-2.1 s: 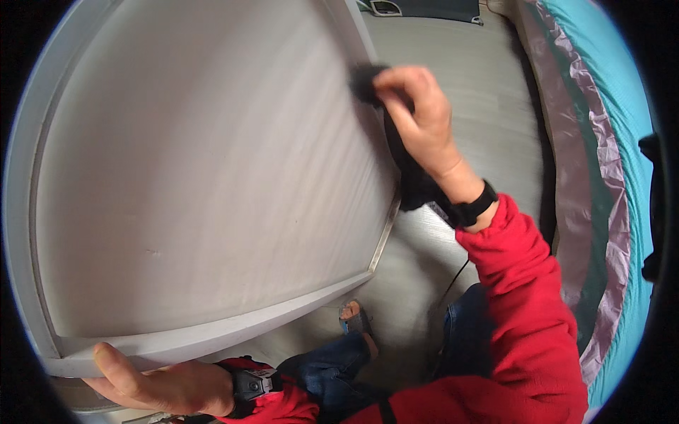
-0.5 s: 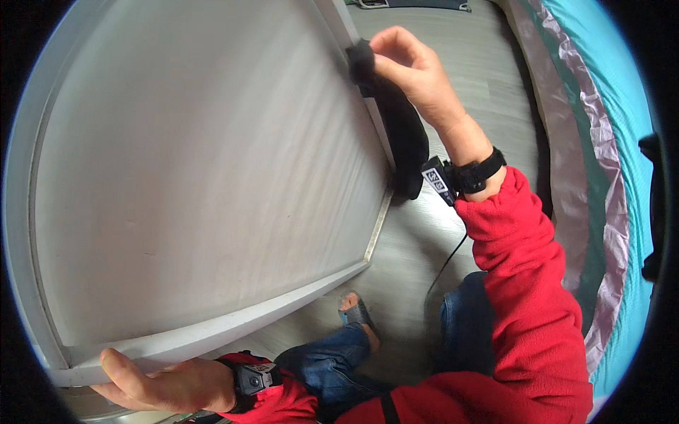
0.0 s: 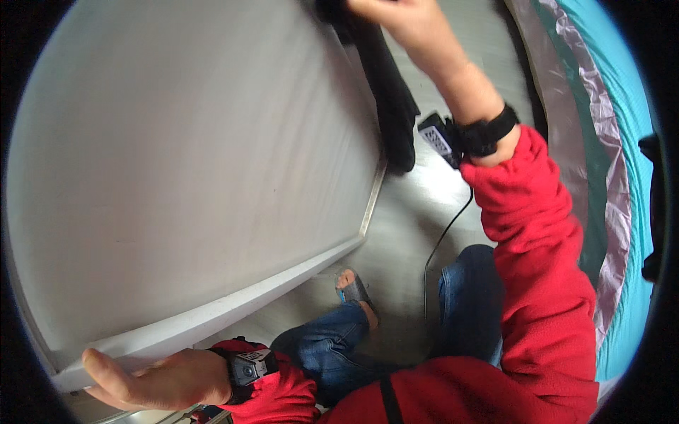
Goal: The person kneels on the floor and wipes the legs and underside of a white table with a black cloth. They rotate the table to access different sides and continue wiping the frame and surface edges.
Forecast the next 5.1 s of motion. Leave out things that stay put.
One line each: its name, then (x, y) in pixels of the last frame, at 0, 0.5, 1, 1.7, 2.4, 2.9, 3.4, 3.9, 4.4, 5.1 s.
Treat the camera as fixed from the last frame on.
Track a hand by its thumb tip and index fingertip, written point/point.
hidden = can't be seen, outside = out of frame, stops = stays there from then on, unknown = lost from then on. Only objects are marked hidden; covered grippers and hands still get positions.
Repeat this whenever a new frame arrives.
black cloth: (384, 79) (392, 150) (396, 158) (415, 147) (402, 147) (439, 117) (419, 158) (424, 164) (422, 163) (418, 165)
white folding table: (196, 159) (222, 178) (250, 168) (254, 150) (244, 156) (246, 168) (242, 171) (245, 176) (249, 173) (249, 179)
left hand: (113, 344)/(77, 352) (100, 352)/(62, 358) (85, 361)/(38, 328) (86, 323)/(65, 296) (84, 315)/(67, 294) (90, 319)/(68, 293) (85, 308)/(68, 285) (89, 296)/(70, 281) (88, 294)/(71, 278) (86, 284)/(66, 271)
right hand: (355, 13)/(356, 5) (387, 130)/(393, 127) (392, 145)/(392, 132) (384, 119)/(383, 110) (402, 148)/(400, 149) (494, 73)/(485, 61) (394, 125)/(397, 123) (400, 156)/(403, 156) (394, 145)/(393, 147) (383, 150)/(382, 152)

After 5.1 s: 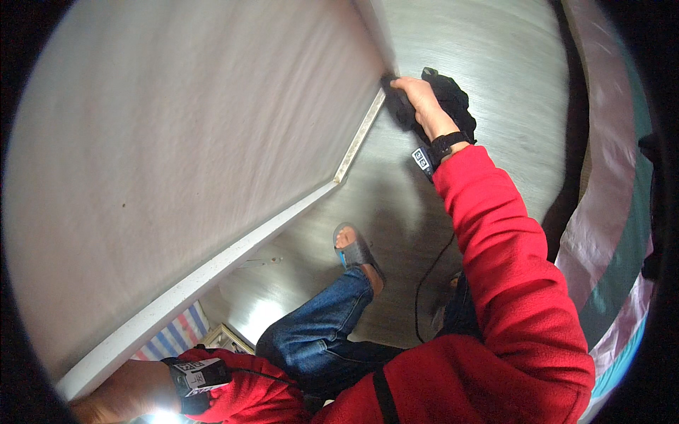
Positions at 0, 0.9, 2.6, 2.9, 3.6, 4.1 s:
black cloth: (437, 101) (446, 112) (427, 145) (430, 140) (430, 139) (432, 131)
white folding table: (191, 148) (198, 183) hidden (196, 124) (187, 123) (187, 128)
right hand: (391, 79)/(390, 81) (399, 82)/(394, 86) (342, 174)/(358, 177) (346, 173)/(358, 177) (348, 157)/(354, 167) (394, 133)/(390, 138)

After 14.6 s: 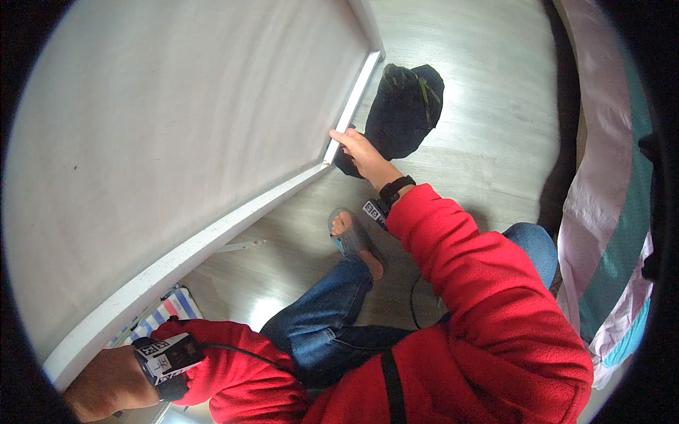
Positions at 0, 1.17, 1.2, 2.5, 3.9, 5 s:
black cloth: (401, 111) (401, 111) (401, 111) (388, 123) (379, 101) (372, 93)
white folding table: (186, 127) (181, 145) (181, 144) (197, 144) (199, 148) (188, 132)
right hand: (332, 132)/(333, 136) (366, 154)/(369, 154) (368, 155)/(371, 155) (385, 68)/(395, 64) (393, 21)/(396, 16) (382, 32)/(394, 30)

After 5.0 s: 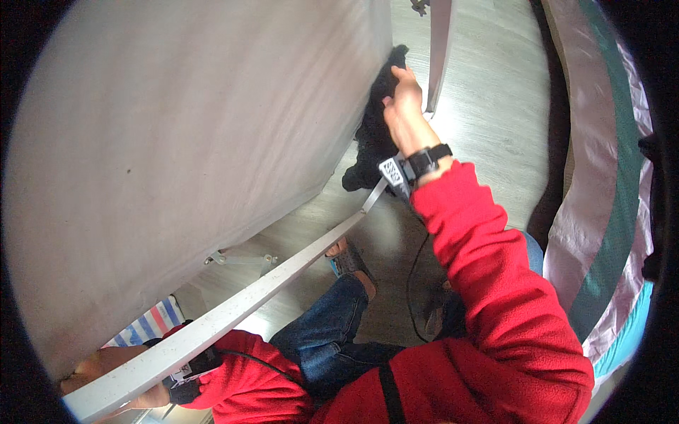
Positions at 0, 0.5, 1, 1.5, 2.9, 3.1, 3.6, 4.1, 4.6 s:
black cloth: (377, 122) (377, 121) (350, 35) (387, 87) (383, 62) (391, 97) (393, 44) (332, 28) (367, 100)
white folding table: (202, 143) (204, 145) (199, 147) (188, 145) (185, 137) (184, 134) (190, 136) (179, 142) (171, 139)
left hand: (99, 383)/(81, 368) (107, 388)/(90, 380) (107, 381)/(89, 378) (103, 372)/(85, 374) (90, 368)/(81, 357) (91, 365)/(81, 357) (83, 350)/(78, 353) (94, 356)/(81, 361) (98, 361)/(78, 368)
right hand: (392, 66)/(402, 63) (363, 107)/(364, 110) (336, 47)/(352, 9) (368, 66)/(377, 55) (354, 71)/(371, 32) (359, 97)/(369, 84) (364, 43)/(381, 14) (294, 82)/(305, 15) (311, 136)/(337, 84)

